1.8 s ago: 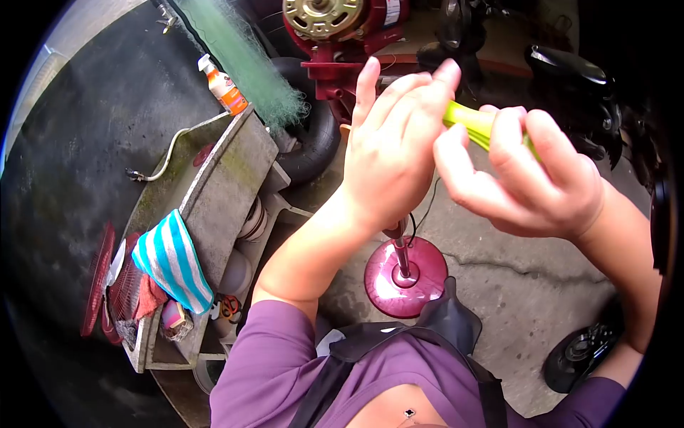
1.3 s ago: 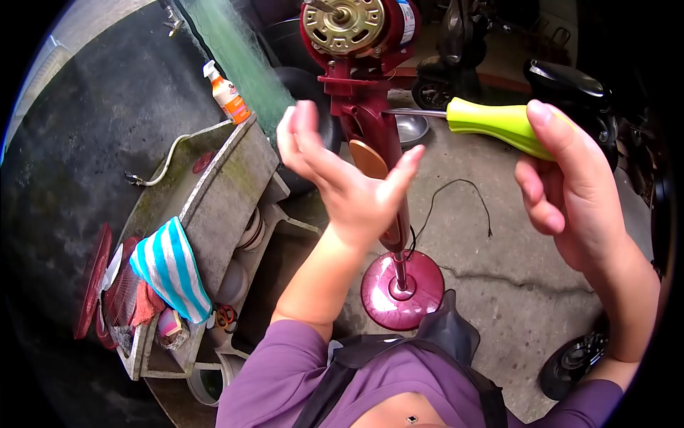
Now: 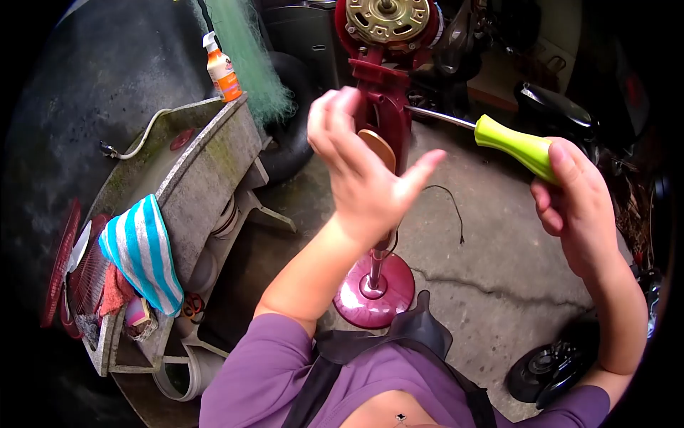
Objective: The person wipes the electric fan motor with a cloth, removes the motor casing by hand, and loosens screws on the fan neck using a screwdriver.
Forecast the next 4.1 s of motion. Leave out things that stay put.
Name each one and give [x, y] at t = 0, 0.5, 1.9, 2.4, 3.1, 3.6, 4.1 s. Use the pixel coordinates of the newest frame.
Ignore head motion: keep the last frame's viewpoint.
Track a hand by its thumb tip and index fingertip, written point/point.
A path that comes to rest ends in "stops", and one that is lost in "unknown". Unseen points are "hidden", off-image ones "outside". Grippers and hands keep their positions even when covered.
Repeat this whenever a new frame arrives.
screwdriver with yellow-green handle: [498, 136] [485, 172] [499, 146] [494, 159] [497, 147] [505, 161] [489, 161]
left hand: [433, 151]/[365, 86] [416, 152]/[352, 89] [440, 146]/[377, 82] [419, 147]/[363, 85] [422, 151]/[364, 86] [480, 153]/[490, 122] [420, 147]/[358, 93]
right hand: [549, 145]/[528, 150] [525, 196]/[529, 153] [556, 144]/[528, 163] [512, 199]/[535, 157] [520, 169]/[521, 171] [563, 172]/[534, 174] [517, 205]/[518, 194]

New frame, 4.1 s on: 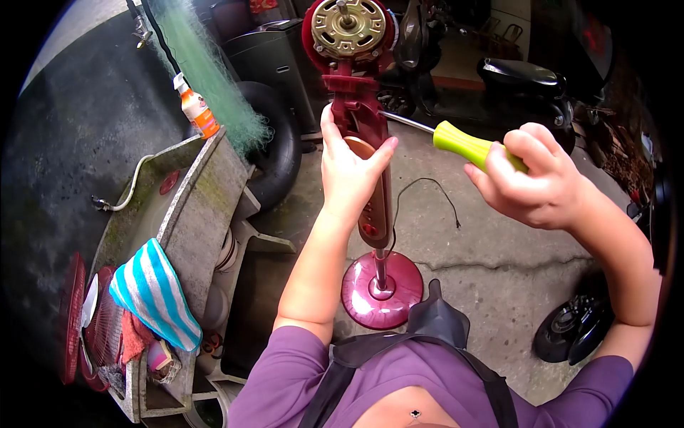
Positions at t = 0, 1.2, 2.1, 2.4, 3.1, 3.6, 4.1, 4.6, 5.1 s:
screwdriver with yellow-green handle: [454, 140] [473, 140] [464, 131] [461, 139] [520, 241] [488, 186] [479, 158] [466, 158] [468, 145]
left hand: [393, 143]/[328, 107] [455, 142]/[452, 115] [391, 147]/[329, 104] [390, 146]/[331, 105] [391, 144]/[344, 98] [392, 145]/[348, 96] [396, 149]/[348, 99] [388, 147]/[341, 98] [388, 144]/[341, 103]
right hand: [490, 172]/[486, 162] [503, 138]/[489, 142] [500, 156]/[492, 110] [487, 162]/[475, 142] [524, 257]/[520, 246] [515, 214]/[517, 187] [492, 191]/[503, 156] [490, 192]/[489, 185] [500, 151]/[486, 147]

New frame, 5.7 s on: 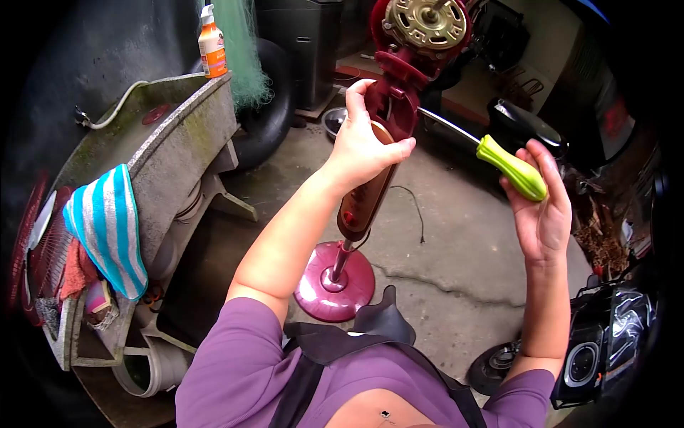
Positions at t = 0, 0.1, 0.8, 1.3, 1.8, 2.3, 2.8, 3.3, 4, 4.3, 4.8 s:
screwdriver with yellow-green handle: [494, 153] [489, 161] [538, 193] hidden hidden hidden hidden hidden hidden [475, 180] [451, 142]
left hand: [412, 144]/[372, 83] [412, 145]/[371, 83] [461, 206]/[412, 155] [369, 193]/[361, 192] [256, 172]/[248, 150] [245, 167]/[248, 154] [248, 161]/[244, 146] [235, 168]/[235, 172] [266, 213]/[239, 158] [293, 203]/[255, 160] [267, 191]/[247, 165]
right hand: [537, 165]/[530, 143] [533, 156]/[507, 153] [535, 191]/[544, 176] [492, 163]/[493, 149] [436, 160]/[427, 138] [430, 157]/[422, 131] [443, 163]/[442, 135] [415, 163]/[411, 135] [497, 196]/[487, 155] [522, 136]/[480, 175] [499, 160]/[484, 107]

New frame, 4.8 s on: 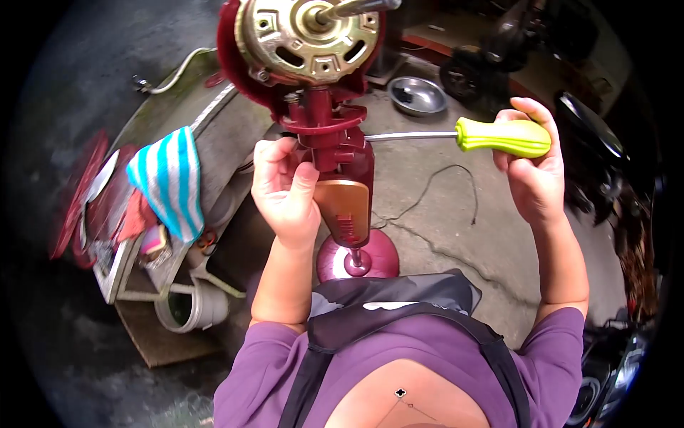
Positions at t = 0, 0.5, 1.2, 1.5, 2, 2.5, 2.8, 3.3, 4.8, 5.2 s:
screwdriver with yellow-green handle: [477, 135] [473, 128] [464, 114] [460, 122] [472, 124] [476, 142] [471, 156] [473, 131] [473, 121] [463, 136]
left hand: [307, 163]/[292, 140] [308, 153]/[287, 118] [311, 160]/[291, 114] [309, 149]/[297, 129] [310, 157]/[297, 127] [309, 157]/[300, 135] [313, 158]/[303, 137] [310, 158]/[302, 140] [312, 151]/[305, 134] [314, 149]/[308, 133]
right hand: [522, 160]/[514, 105] [520, 155]/[515, 127] [501, 159]/[497, 98] [501, 102]/[483, 112] [530, 90]/[502, 74] [509, 157]/[512, 137] [513, 115]/[489, 139] [489, 144]/[503, 114] [507, 139]/[514, 91] [488, 129]/[480, 140]

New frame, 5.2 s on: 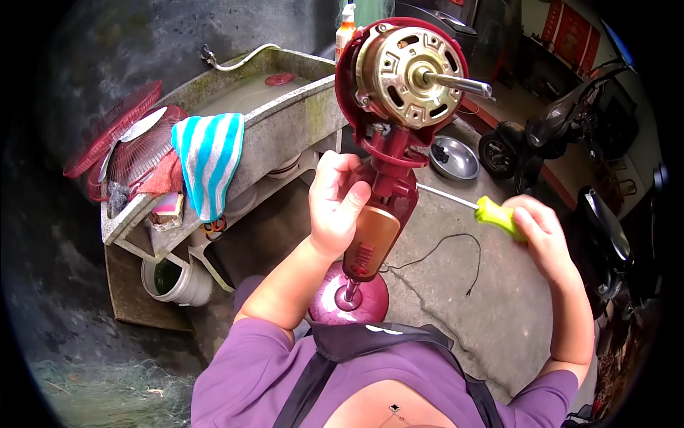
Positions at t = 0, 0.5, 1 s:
right hand: [512, 212]/[502, 219] [566, 186]/[539, 173] [525, 230]/[536, 216]

